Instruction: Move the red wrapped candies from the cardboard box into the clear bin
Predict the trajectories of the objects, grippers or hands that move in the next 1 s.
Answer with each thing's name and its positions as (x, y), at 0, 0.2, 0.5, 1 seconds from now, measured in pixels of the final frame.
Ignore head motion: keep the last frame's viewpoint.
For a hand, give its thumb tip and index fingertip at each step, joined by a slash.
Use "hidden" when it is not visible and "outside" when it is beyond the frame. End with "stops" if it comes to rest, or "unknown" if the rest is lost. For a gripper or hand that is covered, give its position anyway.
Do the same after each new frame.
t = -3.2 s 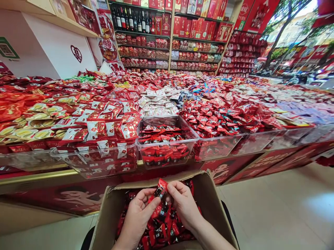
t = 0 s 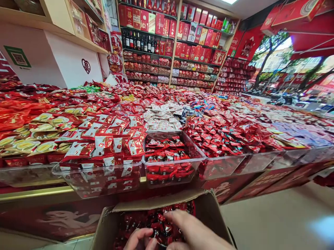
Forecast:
red and black wrapped candy: hidden (166, 232) (167, 223) (168, 229)
right hand: outside/(166, 226) (170, 238)/(173, 241) (174, 221)/(175, 231) (175, 227)/(174, 228)

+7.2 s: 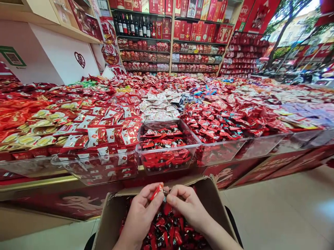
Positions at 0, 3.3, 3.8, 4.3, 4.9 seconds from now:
red and black wrapped candy: (161, 194) (158, 136) hidden hidden hidden
right hand: (168, 197)/(173, 206) (157, 137)/(159, 138) (168, 212)/(169, 212) (169, 197)/(173, 207) (167, 192)/(170, 203)

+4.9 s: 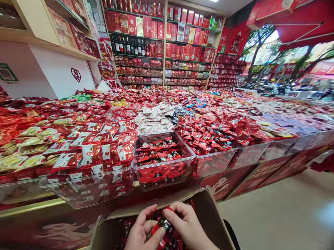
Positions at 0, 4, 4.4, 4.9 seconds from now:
red and black wrapped candy: (164, 224) (153, 156) hidden hidden
right hand: (166, 210)/(168, 222) (157, 164)/(151, 158) (170, 174)/(165, 171) unknown

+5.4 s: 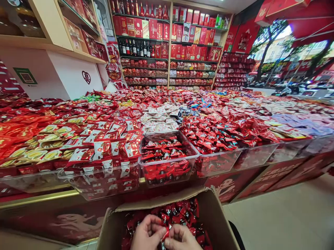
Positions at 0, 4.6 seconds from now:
left hand: (165, 222)/(159, 218) outside/(169, 220)
right hand: (166, 236)/(170, 238) (168, 235)/(165, 231)

